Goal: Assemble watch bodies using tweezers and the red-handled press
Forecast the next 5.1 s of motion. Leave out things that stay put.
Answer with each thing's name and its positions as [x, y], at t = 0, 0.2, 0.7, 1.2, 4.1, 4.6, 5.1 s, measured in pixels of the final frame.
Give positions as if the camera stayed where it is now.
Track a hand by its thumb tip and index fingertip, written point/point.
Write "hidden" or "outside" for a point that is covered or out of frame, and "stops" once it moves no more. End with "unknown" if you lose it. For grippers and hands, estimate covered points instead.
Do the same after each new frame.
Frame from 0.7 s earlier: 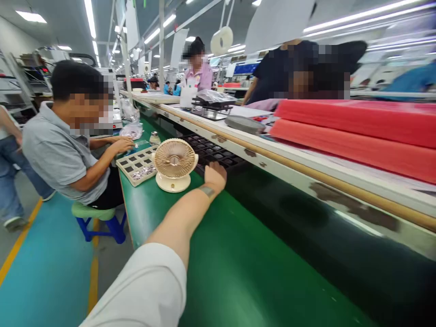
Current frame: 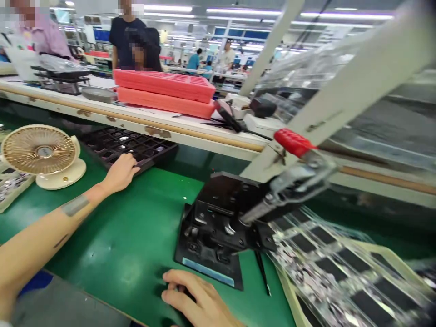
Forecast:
black foam compartment tray: [126, 147] [132, 162] [140, 161] [130, 177] [116, 208] stops
black tweezers: [262, 271] [262, 271] [262, 271] [262, 271] hidden hidden [264, 297]
purple watch body with yellow battery: hidden hidden hidden hidden [108, 221] [103, 228] [194, 295]
left hand: [140, 167]/[138, 169] [124, 191]/[124, 191] [165, 186]/[161, 180] [127, 205]/[125, 200] [109, 229]/[109, 222] [103, 237]/[105, 230] [202, 315]/[204, 301]
right hand: [169, 320]/[163, 296] outside/[159, 308] [179, 307]/[167, 288] [174, 308]/[162, 295] unknown

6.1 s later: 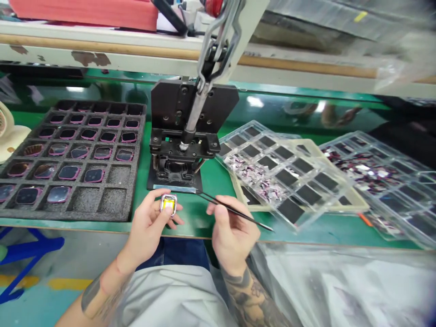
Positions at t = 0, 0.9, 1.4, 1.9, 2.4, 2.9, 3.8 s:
black tweezers: [235, 211] [226, 201] [223, 207] [219, 215] [213, 212] [218, 209] [232, 200]
purple watch body with yellow battery: [168, 204] [116, 200] stops
purple watch body with yellow battery: [93, 175] [93, 175] [103, 172] [178, 205] [177, 207] [174, 202] [180, 207]
left hand: [176, 204]/[171, 193] [100, 186]/[106, 177] [109, 174]/[116, 169] [182, 204]/[181, 193] [180, 206]/[180, 194] [170, 194]/[172, 189] [184, 207]/[181, 204]

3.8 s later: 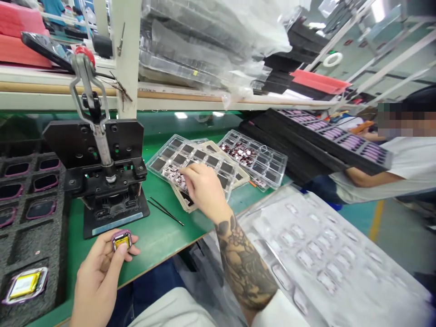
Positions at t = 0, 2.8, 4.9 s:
purple watch body with yellow battery: [122, 241] [128, 247] [119, 235]
left hand: [126, 239]/[125, 236] [137, 246]/[136, 243] [123, 233]/[121, 221]
right hand: [185, 177]/[177, 175] [138, 237]/[134, 240] [190, 232]/[197, 215]

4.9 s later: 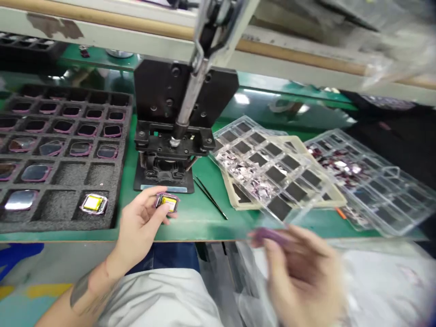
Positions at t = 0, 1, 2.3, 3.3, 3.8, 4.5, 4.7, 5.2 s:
black tweezers: [211, 198] [211, 198] [211, 198] [211, 198] [211, 198] [225, 209] [221, 228] [217, 212]
purple watch body with yellow battery: [20, 200] [20, 200] [20, 200] [20, 200] [78, 208] [165, 220] [176, 208] [178, 215]
purple watch back cover: [268, 238] [165, 200] hidden hidden hidden hidden hidden hidden
left hand: [169, 202]/[167, 190] [160, 200]/[165, 190] [189, 198]/[179, 163] [161, 264]/[168, 252] unknown
right hand: [242, 234]/[260, 220] [173, 204]/[170, 192] [224, 177]/[219, 170] unknown

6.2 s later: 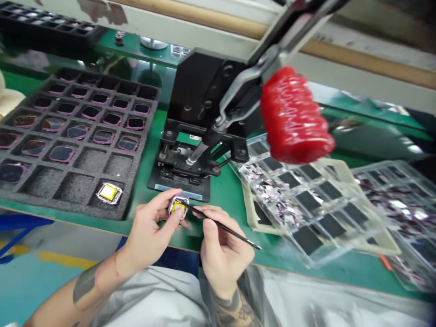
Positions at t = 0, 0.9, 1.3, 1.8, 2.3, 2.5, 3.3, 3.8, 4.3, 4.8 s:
black tweezers: [221, 226] [231, 218] outside [228, 204] stops
purple watch body with yellow battery: [179, 206] [176, 203] [173, 199] [176, 209] [176, 209] [173, 204] [189, 221] [179, 216] [175, 217] [172, 217]
clear protective film: hidden [201, 224] [341, 304] hidden hidden hidden hidden hidden hidden hidden
left hand: [183, 210]/[182, 192] [182, 205]/[178, 187] [178, 201]/[170, 182] [181, 211]/[177, 202] [181, 211]/[179, 204] [176, 203]/[176, 200] [191, 224]/[195, 223] [184, 214]/[184, 223] [105, 193]/[103, 180] [108, 193]/[101, 196]
right hand: [204, 218]/[203, 213] [217, 215]/[218, 208] [389, 242]/[354, 247] [270, 179]/[257, 171] [273, 169]/[259, 163] [270, 169]/[268, 170] [203, 219]/[199, 219] [179, 226]/[180, 210] [175, 225]/[174, 208] [176, 223]/[174, 206]

